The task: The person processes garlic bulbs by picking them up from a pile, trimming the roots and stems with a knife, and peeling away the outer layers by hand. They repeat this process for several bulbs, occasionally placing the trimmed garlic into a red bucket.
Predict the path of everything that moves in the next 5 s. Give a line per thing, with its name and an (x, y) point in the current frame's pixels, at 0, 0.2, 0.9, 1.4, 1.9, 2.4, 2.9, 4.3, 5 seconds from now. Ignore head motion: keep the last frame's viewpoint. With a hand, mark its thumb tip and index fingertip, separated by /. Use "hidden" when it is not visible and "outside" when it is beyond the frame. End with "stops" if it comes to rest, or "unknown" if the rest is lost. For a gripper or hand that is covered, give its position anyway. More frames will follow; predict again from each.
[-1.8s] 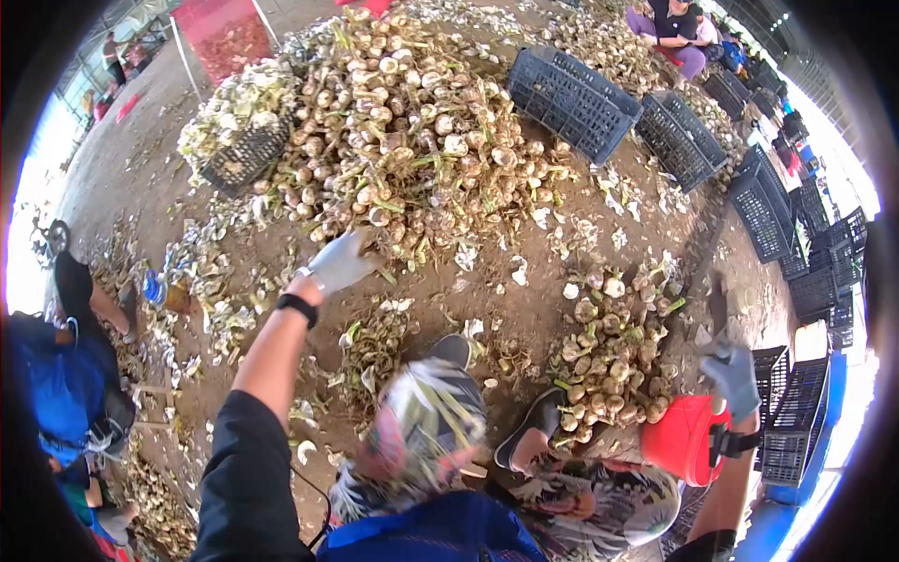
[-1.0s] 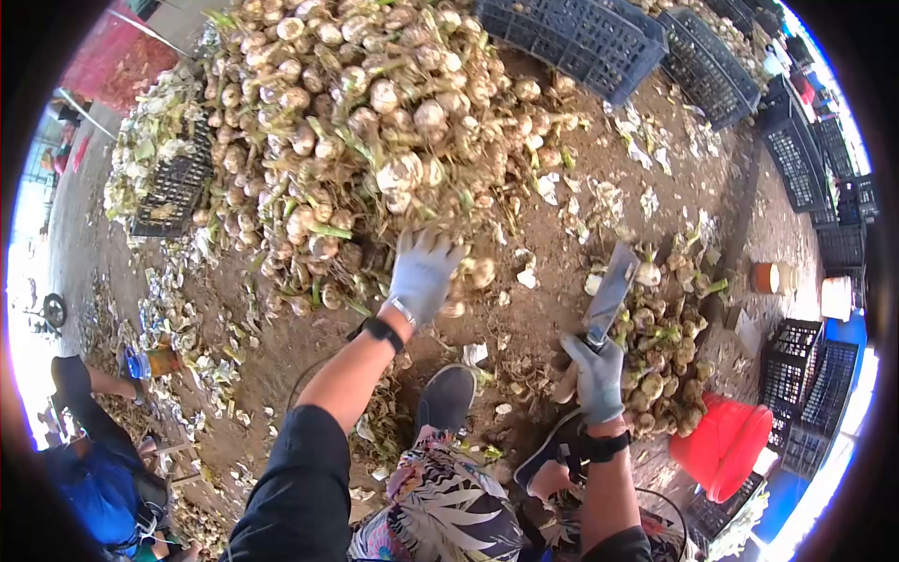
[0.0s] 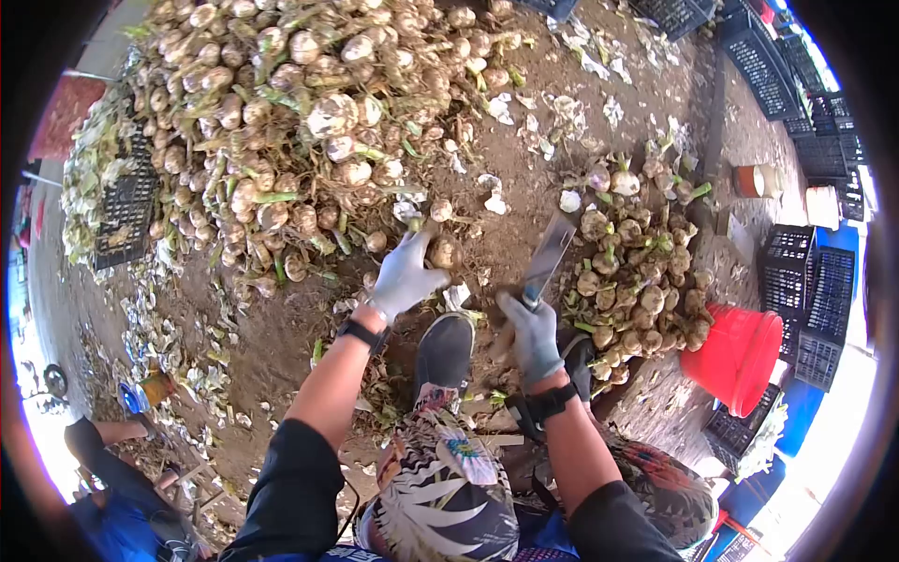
cleaver knife: (545, 263) (519, 237) (441, 312) (463, 296) (554, 313) (544, 274) (444, 341) hidden (523, 272)
garlic bulb: (442, 253) (444, 269) (451, 299) (454, 314) hidden hidden hidden hidden hidden
garlic bulb: hidden hidden hidden (417, 289) (444, 301) (475, 315) (459, 316) (543, 363) hidden
garlic bulb: hidden (378, 308) (378, 308) (378, 308) (378, 308) (378, 308) (378, 308) (378, 308) (455, 316)
left hand: (445, 274)/(436, 233) (453, 300)/(453, 254) (463, 346)/(454, 296) (454, 348)/(473, 337) (451, 298)/(473, 276) (483, 341)/(474, 293) (463, 348)/(460, 301) (521, 370)/(542, 325) (457, 334)/(451, 294)
right hand: (499, 298)/(496, 294) (475, 273)/(474, 263) (498, 321)/(496, 306) (495, 333)/(501, 315) (518, 350)/(519, 346) (498, 307)/(492, 299) (497, 350)/(495, 332) (479, 390)/(485, 381) (471, 317)/(467, 303)

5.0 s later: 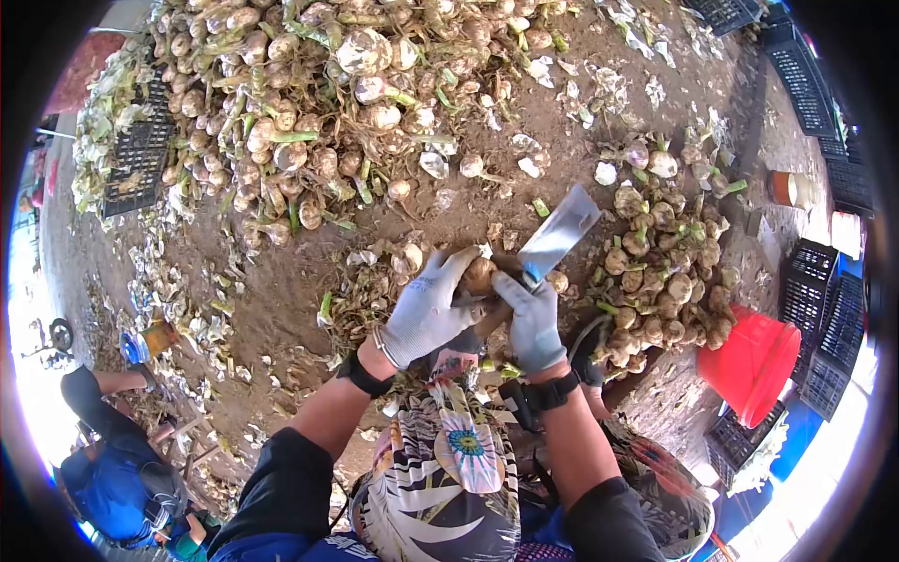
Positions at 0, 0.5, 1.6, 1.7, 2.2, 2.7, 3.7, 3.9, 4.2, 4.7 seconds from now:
cleaver knife: (556, 236) (446, 300) (525, 306) (546, 288) (565, 230) (449, 300) (503, 285) (517, 277) (542, 262) (569, 250)
garlic bulb: (407, 259) (407, 259) (407, 259) (437, 262) (490, 270) (468, 277) (478, 296) (611, 335) hidden hidden
small garlic bulb: (471, 164) (471, 164) (471, 164) (471, 164) (471, 164) (471, 164) (471, 164) (471, 164) (471, 164) (492, 158)
left hand: (479, 296)/(477, 251) (466, 307)/(460, 255) (511, 313)/(521, 272) (447, 288)/(445, 254) (476, 296)/(479, 242) (466, 309)/(464, 260) (491, 299)/(484, 285) (550, 279)/(548, 226) (405, 211)/(401, 185) (492, 174)/(479, 168)
right hand: (496, 279)/(493, 264) (496, 315)/(497, 292) (501, 339)/(504, 343) (514, 326)/(514, 328) (506, 266)/(500, 256) (502, 319)/(496, 288) (503, 317)/(509, 305) (497, 329)/(492, 320) (506, 305)/(505, 305) (527, 291)/(526, 289)

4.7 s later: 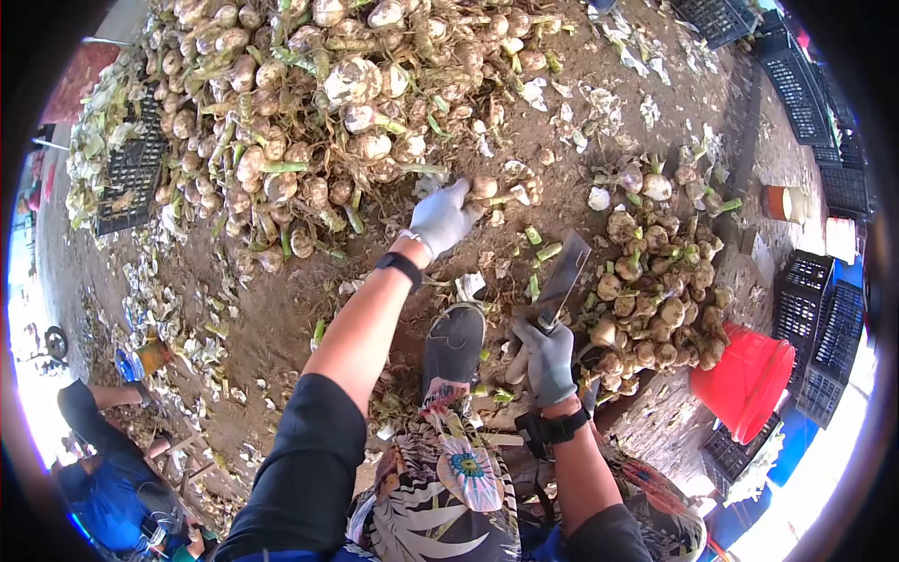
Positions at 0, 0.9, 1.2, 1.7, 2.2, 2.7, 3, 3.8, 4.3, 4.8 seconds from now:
cleaver knife: (560, 281) (574, 276) (579, 245) (582, 262) (619, 305) (600, 288) (602, 244) (469, 327) (521, 291) (547, 324)
garlic bulb: hidden hidden hidden hidden (474, 193) (488, 198) (536, 288) (493, 297) (505, 303) hidden
left hand: (484, 204)/(470, 197) outside/(536, 32) (432, 3)/outside (414, 151)/(412, 88) (408, 265)/(398, 247) (497, 211)/(479, 191) (514, 305)/(548, 262) (476, 334)/(480, 283) (492, 352)/(507, 332) (536, 299)/(566, 286)
right hand: (518, 323)/(518, 320) (531, 309)/(531, 301) (533, 285)/(534, 275) (552, 290)/(558, 285) (580, 332)/(580, 331) (557, 327)/(557, 321) (552, 283)/(542, 268) (529, 331)/(526, 316) (524, 330)/(527, 313) (516, 358)/(518, 354)

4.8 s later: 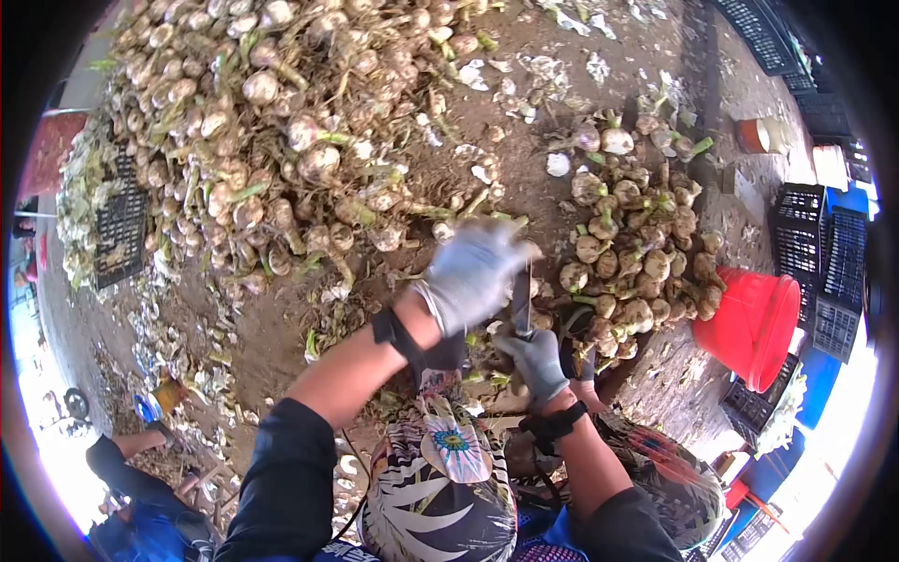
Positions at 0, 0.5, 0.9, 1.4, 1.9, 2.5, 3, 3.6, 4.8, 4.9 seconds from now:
cleaver knife: (521, 298) (552, 234) (446, 301) (507, 270) (520, 259) (538, 243) (445, 306) (496, 272) (515, 230) (503, 229)
garlic bulb: hidden (476, 283) (461, 276) (455, 307) hidden hidden hidden hidden hidden hidden
garlic bulb: hidden hidden hidden (466, 277) (466, 277) (465, 282) (453, 281) (461, 306) hidden hidden
garlic bulb: (386, 236) (386, 236) (386, 236) (386, 236) (386, 236) (386, 236) (386, 236) (386, 236) (434, 272) (429, 273)
left hand: (496, 273)/(524, 255) (480, 306)/(475, 262) (464, 313)/(456, 268) (465, 325)/(472, 299) (556, 343)/(579, 303) (476, 305)/(468, 257) (461, 319)/(448, 268) (461, 322)/(466, 302) (420, 296)/(420, 248) (424, 300)/(428, 253)
right hand: (495, 337)/(498, 332) (499, 274)/(494, 270) (498, 315)/(497, 297) (509, 308)/(518, 296) (488, 339)/(488, 339) (491, 284)/(487, 273) (494, 318)/(489, 299) (491, 311)/(493, 297) (461, 275)/(457, 264) (461, 285)/(461, 266)

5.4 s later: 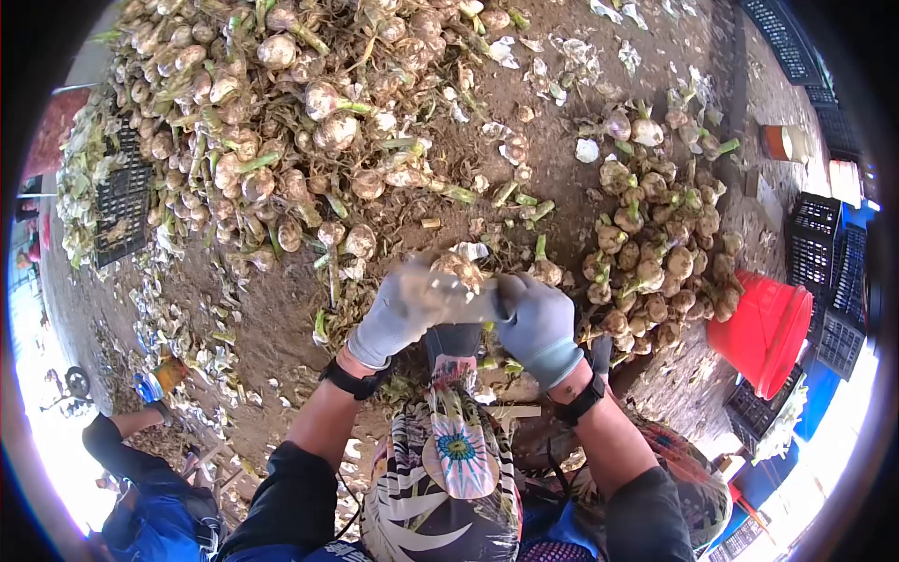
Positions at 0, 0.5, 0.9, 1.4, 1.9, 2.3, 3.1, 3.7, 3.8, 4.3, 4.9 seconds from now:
cleaver knife: (452, 296) (509, 231) (519, 279) (508, 275) (508, 259) (507, 246) (408, 313) (471, 276) (497, 251) (479, 284) (406, 291)
garlic bulb: (455, 274) (450, 275) (446, 285) (435, 292) (602, 344) hidden hidden hidden hidden hidden hidden
garlic bulb: (360, 240) (360, 240) (360, 240) (360, 240) (360, 240) (353, 239) (430, 275) (438, 298) (447, 320) (569, 363) hidden
garlic bulb: (330, 233) (330, 233) (330, 233) (330, 233) (330, 233) (330, 233) (330, 233) (330, 233) (330, 233) (330, 233) (413, 269)
left hand: (450, 310)/(450, 252) (435, 256)/(459, 261) (454, 282)/(462, 260) (443, 293)/(454, 273) (543, 308)/(539, 247) (352, 271)/(347, 253) (427, 307)/(407, 253) (444, 331)/(445, 276) (460, 347)/(464, 294) (551, 353)/(583, 308) (418, 301)/(413, 264)
right hand: (505, 298)/(506, 286) (478, 286)/(476, 263) (507, 307)/(506, 298) (495, 301)/(498, 293) (487, 325)/(494, 323) (477, 290)/(478, 289) (472, 316)/(466, 299) (499, 297)/(496, 286) (516, 292)/(516, 280) (492, 330)/(496, 314) (454, 307)/(459, 290)

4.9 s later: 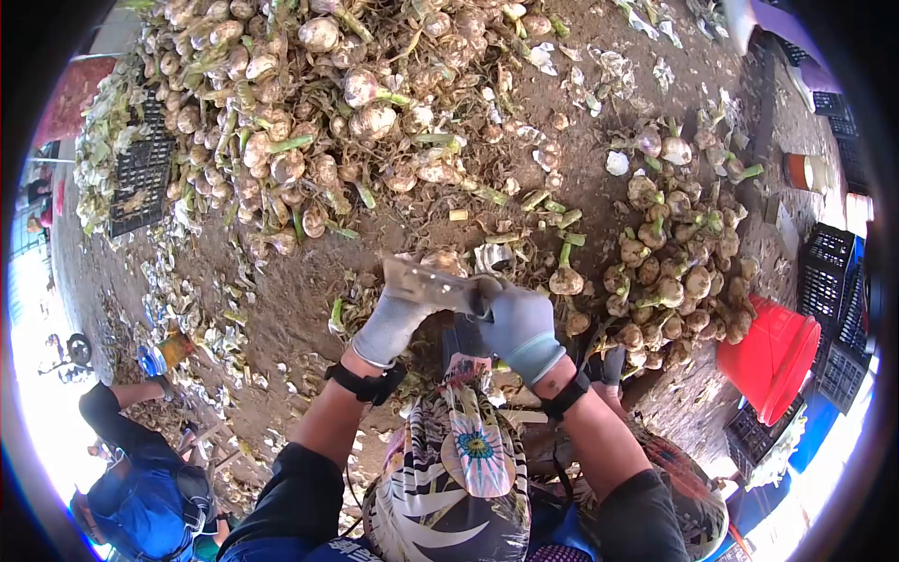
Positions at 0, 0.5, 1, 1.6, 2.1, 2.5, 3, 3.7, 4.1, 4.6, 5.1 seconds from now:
cleaver knife: (433, 287) (447, 292) (524, 283) (551, 245) (569, 197) (465, 274) (537, 242) (540, 241) (508, 263) (586, 220) (463, 273)
garlic bulb: (442, 266) (454, 275) (466, 282) hidden hidden hidden hidden hidden hidden hidden hidden
garlic bulb: hidden hidden hidden (439, 169) (491, 244) (493, 246) (491, 283) (487, 282) (693, 305) hidden hidden
garlic bulb: hidden hidden hidden hidden (415, 173) (415, 173) (415, 173) (415, 173) (415, 173) (486, 230) (485, 245)
left hand: (444, 298)/(440, 261) (448, 310)/(442, 264) (475, 336)/(499, 322) (457, 182)/(447, 196) (501, 276)/(501, 234) (486, 289)/(475, 238) (501, 310)/(509, 281) (489, 247)/(493, 274) (617, 288)/(636, 255) (488, 244)/(478, 206) (477, 281)/(469, 240)
right hand: (479, 307)/(485, 290) (502, 305)/(502, 292) (520, 316)/(530, 309) (523, 290)/(524, 286) (512, 250)/(518, 235) (530, 293)/(524, 271) (533, 278)/(537, 262) (526, 302)/(527, 294) (508, 319)/(511, 301) (524, 258)/(521, 250) (512, 293)/(516, 268)

